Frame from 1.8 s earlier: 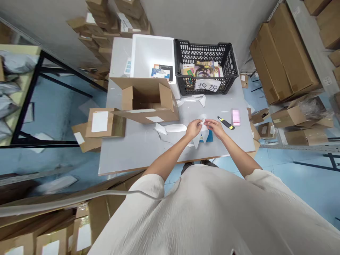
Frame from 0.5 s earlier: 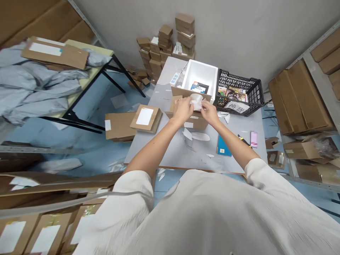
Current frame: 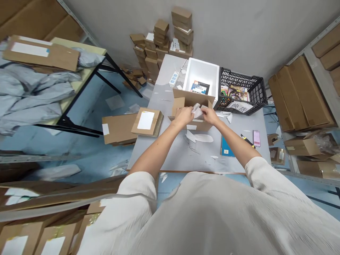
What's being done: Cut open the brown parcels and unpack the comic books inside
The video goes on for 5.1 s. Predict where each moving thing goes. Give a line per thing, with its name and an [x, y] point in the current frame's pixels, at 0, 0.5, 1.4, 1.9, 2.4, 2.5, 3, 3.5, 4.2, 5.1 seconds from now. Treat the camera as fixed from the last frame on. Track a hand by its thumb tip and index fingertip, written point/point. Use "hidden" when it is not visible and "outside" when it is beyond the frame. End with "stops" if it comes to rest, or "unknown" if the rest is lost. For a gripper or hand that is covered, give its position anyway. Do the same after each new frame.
blue comic book: [228, 147] [228, 147] [228, 144] [226, 145] [226, 145] [226, 145] [222, 143] [220, 144] [233, 137] [229, 137]
left hand: [194, 114]/[194, 113] [198, 110]/[200, 110] [225, 147]/[228, 144] [224, 155]/[225, 147] [224, 155]/[223, 143] [225, 154]/[222, 143] [226, 146]/[221, 140] [218, 145]/[214, 143] [229, 137]/[227, 134] [226, 134]/[223, 132]
right hand: [202, 115]/[198, 114] [208, 110]/[204, 108] [234, 147]/[232, 143] [229, 150]/[229, 144] [232, 146]/[231, 144] [232, 145]/[231, 145] [227, 140]/[224, 143] [226, 147]/[225, 146] [236, 139]/[237, 138] [235, 141]/[233, 140]

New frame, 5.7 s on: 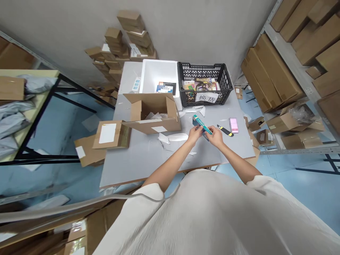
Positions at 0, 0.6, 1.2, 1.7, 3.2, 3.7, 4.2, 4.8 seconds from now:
blue comic book: [202, 126] [198, 126] [202, 113] [200, 97] [190, 84] stops
left hand: [204, 126]/[202, 127] [193, 125]/[191, 127] [198, 121]/[196, 120] [194, 112]/[194, 106] unknown
right hand: [205, 132]/[206, 130] [209, 132]/[210, 129] [210, 125]/[210, 124] [206, 107]/[208, 107] [200, 98]/[201, 97] [204, 109]/[204, 108] [197, 115]/[197, 114] [180, 123]/[181, 118]

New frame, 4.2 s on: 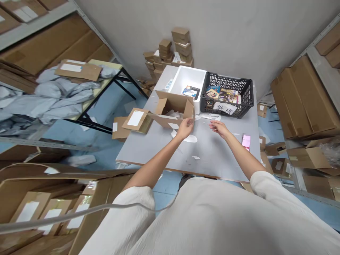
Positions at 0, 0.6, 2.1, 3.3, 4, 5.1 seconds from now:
open cardboard box: [173, 111] [173, 111] [181, 115] [276, 139] [285, 171] hidden
left hand: [193, 125]/[194, 120] [160, 126]/[155, 121] [168, 122]/[165, 116] [249, 136]/[253, 126] [254, 150]/[262, 145] [208, 137]/[214, 132]
right hand: [210, 124]/[211, 122] [193, 126]/[196, 122] [198, 125]/[203, 124] [286, 168]/[286, 164] [275, 173]/[275, 168] [223, 148]/[221, 144]

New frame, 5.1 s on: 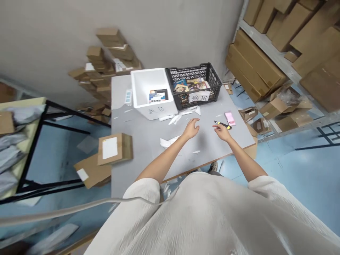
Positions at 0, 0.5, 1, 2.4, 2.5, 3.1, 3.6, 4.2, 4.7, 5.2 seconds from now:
small sealed brown parcel with white label: [115, 149] [115, 149] [115, 149] [117, 149] [117, 149] [138, 140] [180, 129] [196, 129] stops
left hand: [197, 126]/[200, 120] [165, 137]/[166, 129] [147, 150]/[147, 142] [121, 161]/[119, 156] [121, 162]/[119, 156] [138, 153]/[139, 147] [178, 142]/[179, 137] [195, 141]/[195, 137] [196, 143]/[198, 140] [193, 141]/[195, 138]
right hand: [215, 129]/[212, 127] [185, 134]/[181, 133] [170, 139]/[166, 140] [126, 163]/[125, 156] [126, 162]/[125, 157] [148, 152]/[148, 149] [186, 141]/[186, 140] [205, 138]/[202, 135] [200, 129]/[195, 123] [201, 129]/[199, 122]

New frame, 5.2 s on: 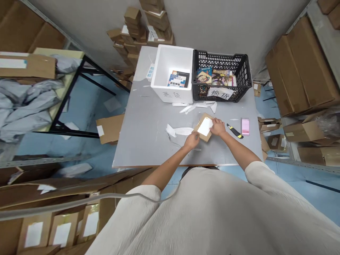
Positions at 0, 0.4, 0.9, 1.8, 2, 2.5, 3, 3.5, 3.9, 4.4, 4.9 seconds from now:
small sealed brown parcel with white label: [205, 127] [207, 129] [208, 130] [207, 121] [207, 127] [207, 129] [207, 128] [206, 122] [206, 128] [206, 128] [210, 123]
left hand: [198, 139]/[201, 135] [198, 135]/[202, 132] [198, 131]/[201, 125] [197, 124]/[194, 118] [196, 128]/[193, 124] [197, 128]/[192, 124] [198, 129]/[196, 120] [196, 126]/[196, 125] [195, 131]/[194, 126] [200, 127]/[196, 117] [200, 125]/[196, 119]
right hand: [211, 128]/[211, 120] [215, 135]/[216, 129] [217, 133]/[217, 128] [217, 125]/[220, 119] [217, 129]/[220, 125] [216, 128]/[220, 127] [216, 128]/[217, 119] [217, 126]/[218, 125] [217, 131]/[217, 129] [214, 127]/[218, 120] [221, 125]/[222, 124]

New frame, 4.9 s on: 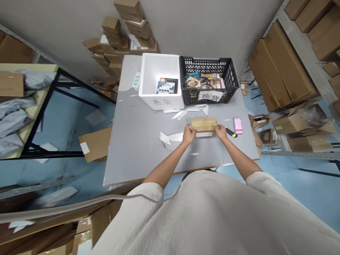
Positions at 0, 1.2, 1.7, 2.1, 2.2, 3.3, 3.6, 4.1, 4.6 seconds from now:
small sealed brown parcel with white label: [204, 126] [193, 125] [184, 128] [192, 128] [198, 127] [195, 131] [196, 131] [194, 131] [192, 132]
black and yellow utility knife: [231, 132] [231, 132] [231, 132] [231, 132] [231, 132] [231, 132] [231, 132] [231, 132] [225, 129]
left hand: [194, 129]/[190, 124] [191, 130]/[195, 125] [178, 135]/[180, 127] [187, 135]/[189, 128] [193, 135]/[195, 128] [186, 140]/[188, 132] [187, 141]/[189, 133] [189, 140]/[191, 134] [190, 142]/[191, 135]
right hand: [215, 126]/[216, 126] [198, 127]/[194, 123] [192, 131]/[191, 127] [200, 131]/[199, 127] [206, 130]/[205, 127] [204, 137]/[201, 133] [205, 138]/[202, 134] [221, 137]/[219, 134] [226, 133]/[226, 130]

